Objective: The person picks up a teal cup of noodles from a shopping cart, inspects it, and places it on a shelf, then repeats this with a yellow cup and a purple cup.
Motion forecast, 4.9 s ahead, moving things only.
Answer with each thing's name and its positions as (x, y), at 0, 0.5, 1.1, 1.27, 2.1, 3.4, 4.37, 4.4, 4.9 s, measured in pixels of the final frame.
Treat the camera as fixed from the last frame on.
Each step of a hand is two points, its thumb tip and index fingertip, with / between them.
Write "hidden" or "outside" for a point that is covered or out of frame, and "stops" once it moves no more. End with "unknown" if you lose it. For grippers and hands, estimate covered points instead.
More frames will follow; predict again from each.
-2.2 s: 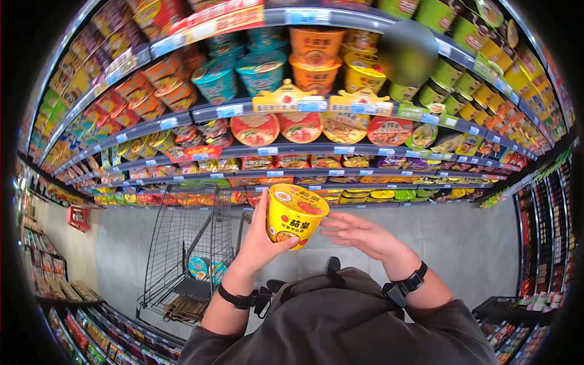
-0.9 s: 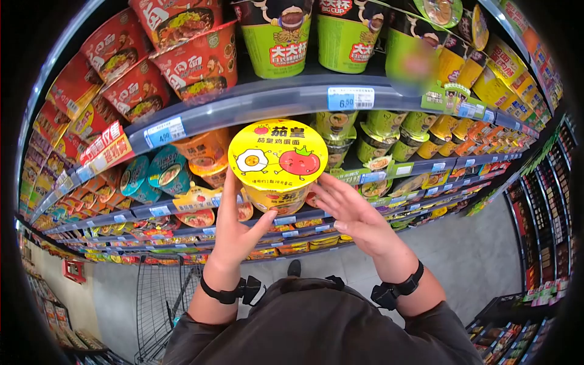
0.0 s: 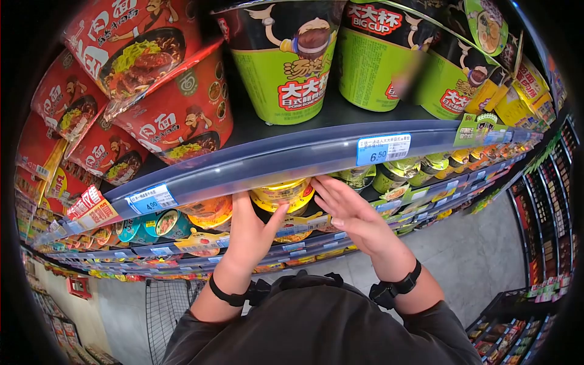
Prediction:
teal noodle cup: (193, 344) (193, 344) (193, 344) (193, 344) (193, 344) (193, 344) (187, 342) (186, 342) (170, 364)
left hand: (277, 205)/(253, 172) (277, 223)/(240, 187) (272, 338)/(252, 322) (251, 351)/(229, 338) outside outside (187, 349)/(185, 346) (185, 349)/(184, 346) outside
right hand: (333, 224)/(320, 176) (404, 264)/(387, 233) (413, 322)/(404, 310) (398, 326)/(389, 316) (236, 362)/(229, 354) (175, 345)/(177, 346) (186, 337)/(190, 338) (185, 337)/(189, 338) (171, 357)/(174, 357)

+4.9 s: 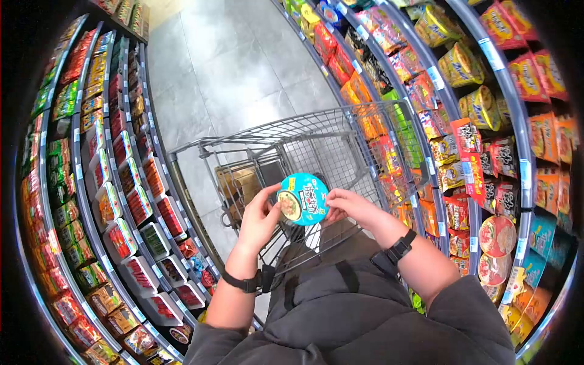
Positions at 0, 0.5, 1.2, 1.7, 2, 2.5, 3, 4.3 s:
teal noodle cup: (303, 199) (305, 267) (467, 352) (511, 340) (515, 333) (537, 313) (559, 271) (555, 252)
left hand: (279, 205)/(278, 189) (271, 288)/(261, 248) outside/(487, 321) (499, 358)/(531, 315) (493, 341)/(526, 320) (519, 322)/(545, 298) (548, 276)/(567, 246) (552, 253)/(571, 227)
right hand: (328, 202)/(327, 205) (353, 267)/(347, 271) outside/(473, 355) outside/(502, 346) (489, 364)/(508, 337) (508, 348)/(528, 322) (538, 312)/(553, 286) (525, 331)/(542, 307)

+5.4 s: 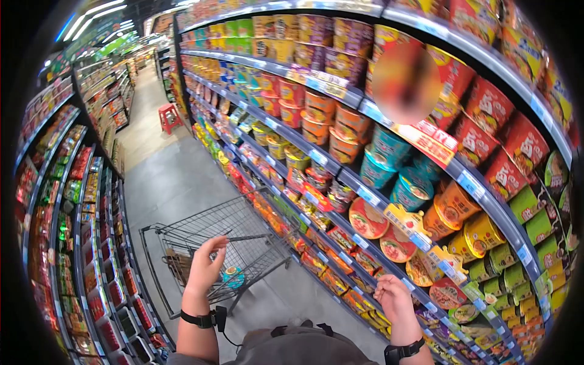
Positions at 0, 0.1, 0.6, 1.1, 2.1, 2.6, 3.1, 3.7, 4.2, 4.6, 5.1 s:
teal noodle cup: (234, 277) (234, 277) (234, 277) (234, 277) (234, 277) (234, 277) (234, 277) (234, 277) (234, 276) (234, 272) (213, 257)
left hand: (224, 251)/(225, 238) (212, 260)/(211, 246) (139, 307)/(137, 296) (134, 321)/(131, 310) (168, 287)/(170, 276) (154, 289)/(156, 277) (153, 293)/(153, 282) (204, 263)/(207, 260) (230, 275)/(231, 277) (224, 268)/(225, 269) (194, 252)/(200, 250)
right hand: (386, 283)/(382, 279) (367, 284)/(363, 280) (243, 293)/(238, 289) (201, 283)/(198, 280) (239, 297)/(247, 269) (242, 286)/(253, 274) (221, 264)/(224, 256) (234, 241)/(234, 244) (244, 276)/(248, 276) (241, 272)/(246, 276) (225, 249)/(226, 254)

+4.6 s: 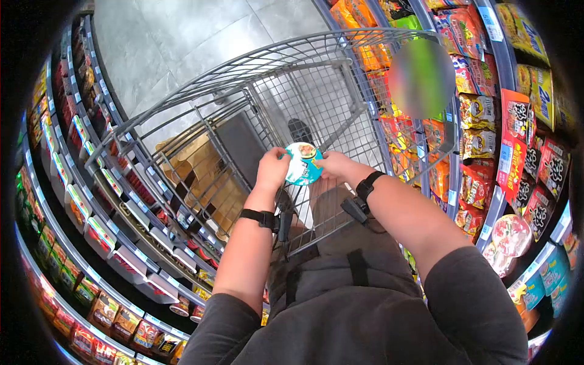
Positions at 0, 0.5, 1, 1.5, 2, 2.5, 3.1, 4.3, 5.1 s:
teal noodle cup: (302, 163) (300, 221) outside outside outside (488, 347) (523, 337) (538, 313) (538, 313)
left hand: (285, 156)/(283, 153) (255, 230)/(265, 210) outside outside outside/(454, 360) (471, 351)/(496, 345) (507, 336)/(527, 332) (529, 315)/(545, 314) outside
right hand: (315, 164)/(320, 168) (324, 188)/(319, 185) (350, 358)/(339, 359) outside outside/(452, 351) (464, 358)/(486, 343) (493, 355)/(513, 342) (488, 346)/(500, 335) (466, 318)/(463, 312)

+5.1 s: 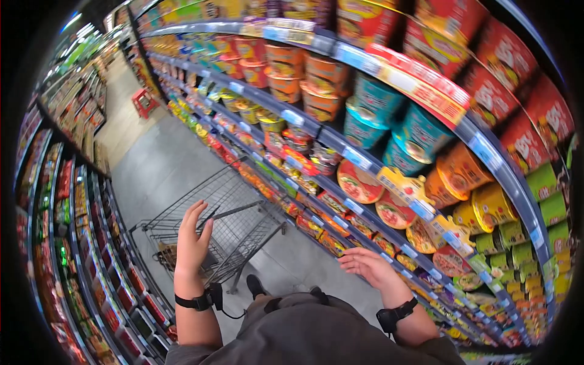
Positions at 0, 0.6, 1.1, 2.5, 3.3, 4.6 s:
metal shopping cart: (214, 233) (208, 237) (206, 243) (181, 204) (156, 172) (131, 141)
left hand: (211, 222)/(206, 205) (162, 275)/(152, 274) (149, 279)/(139, 273) (123, 242)/(123, 239) (111, 200)/(109, 198) (100, 158)/(99, 158)
right hand: (357, 255)/(345, 253) (271, 231)/(270, 234) (277, 210)/(283, 214) (228, 161)/(233, 160) (198, 135)/(202, 135) (159, 105)/(163, 104)

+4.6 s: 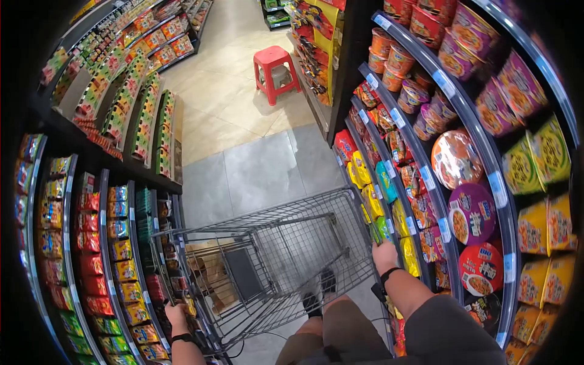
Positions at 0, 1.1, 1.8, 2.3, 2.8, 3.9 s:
metal shopping cart: (265, 265) (271, 181) (269, 156) (261, 153) (255, 140) (271, 127)
left hand: (183, 304)/(180, 300) (182, 198)/(182, 195) (181, 168)/(183, 164) (180, 159)/(183, 160) (187, 156)/(189, 158) unknown
right hand: (375, 244)/(382, 245) (371, 148)/(378, 151) (367, 135)/(373, 138) (365, 138)/(375, 140) (357, 251)/(354, 252) (432, 257)/(428, 254)

